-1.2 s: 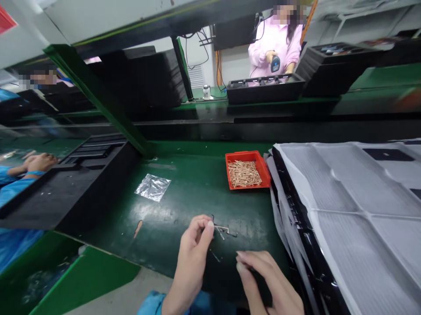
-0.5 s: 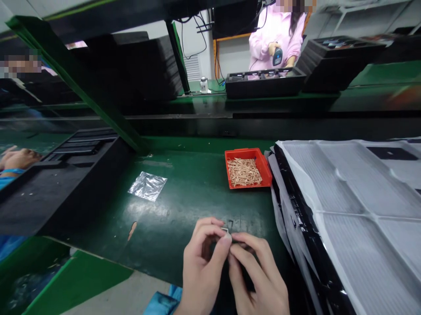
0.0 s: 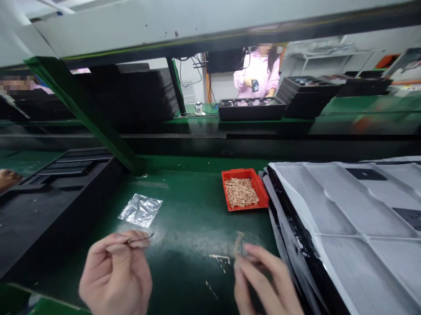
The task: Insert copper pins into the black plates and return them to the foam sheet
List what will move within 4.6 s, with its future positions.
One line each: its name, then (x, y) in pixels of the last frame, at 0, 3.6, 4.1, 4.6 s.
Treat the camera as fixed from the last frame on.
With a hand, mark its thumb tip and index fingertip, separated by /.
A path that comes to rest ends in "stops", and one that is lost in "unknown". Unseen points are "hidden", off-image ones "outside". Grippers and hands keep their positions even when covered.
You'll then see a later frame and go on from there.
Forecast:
black plate with cutouts: (366, 174) (244, 294) outside outside
left hand: (135, 237)/(134, 244) (235, 273)/(243, 289) unknown

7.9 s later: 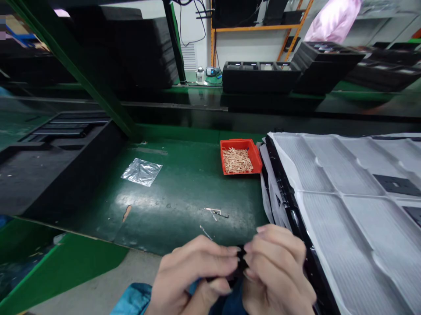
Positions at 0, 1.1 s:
black plate with cutouts: (239, 261) (225, 251)
left hand: (232, 295)/(242, 277) (211, 222)/(225, 240)
right hand: (261, 256)/(248, 273) (247, 231)/(240, 253)

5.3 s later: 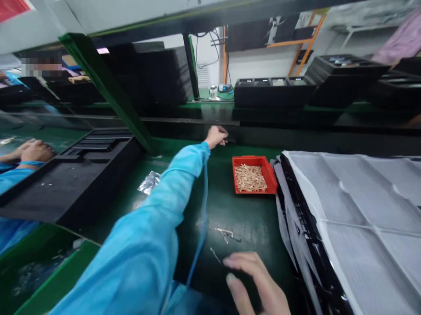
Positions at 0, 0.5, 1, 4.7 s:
bent copper pin: (225, 231) (226, 231) (219, 237) (293, 304)
left hand: (233, 131)/(229, 132) (223, 228)/(224, 226) (221, 225)/(219, 234) (253, 276)/(261, 268)

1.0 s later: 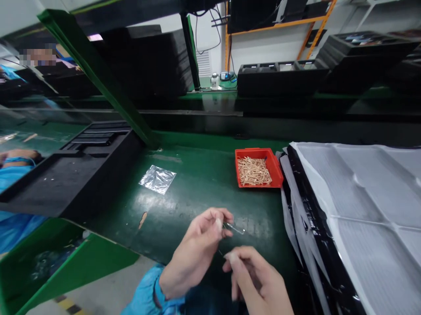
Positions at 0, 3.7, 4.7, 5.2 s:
black plate with cutouts: hidden (258, 274) (232, 250) (232, 251)
bent copper pin: (222, 234) (308, 314) (247, 248) (245, 246)
left hand: (225, 220)/(222, 229) (258, 274)/(266, 264) (233, 250)/(243, 247) (230, 240)/(240, 248)
right hand: (232, 255)/(226, 266) (279, 281)/(268, 284) (246, 248)/(246, 261) (243, 249)/(241, 257)

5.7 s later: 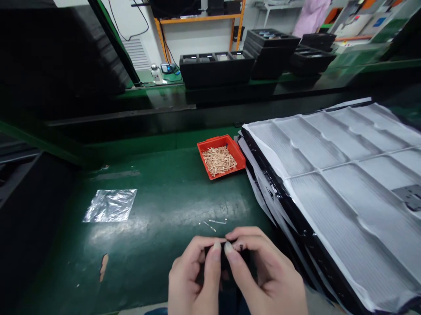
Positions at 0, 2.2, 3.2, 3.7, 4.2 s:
black plate with cutouts: (222, 256) hidden hidden (185, 111) (206, 124)
right hand: (236, 246)/(234, 255) (226, 260)/(244, 277) outside unknown

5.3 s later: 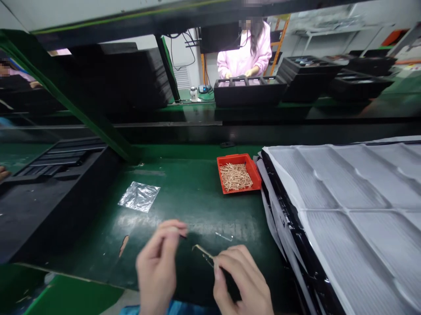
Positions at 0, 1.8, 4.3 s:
black plate with cutouts: hidden (309, 263) (233, 294)
left hand: (172, 230)/(180, 242) (324, 257)/(315, 260) (260, 285)/(239, 293)

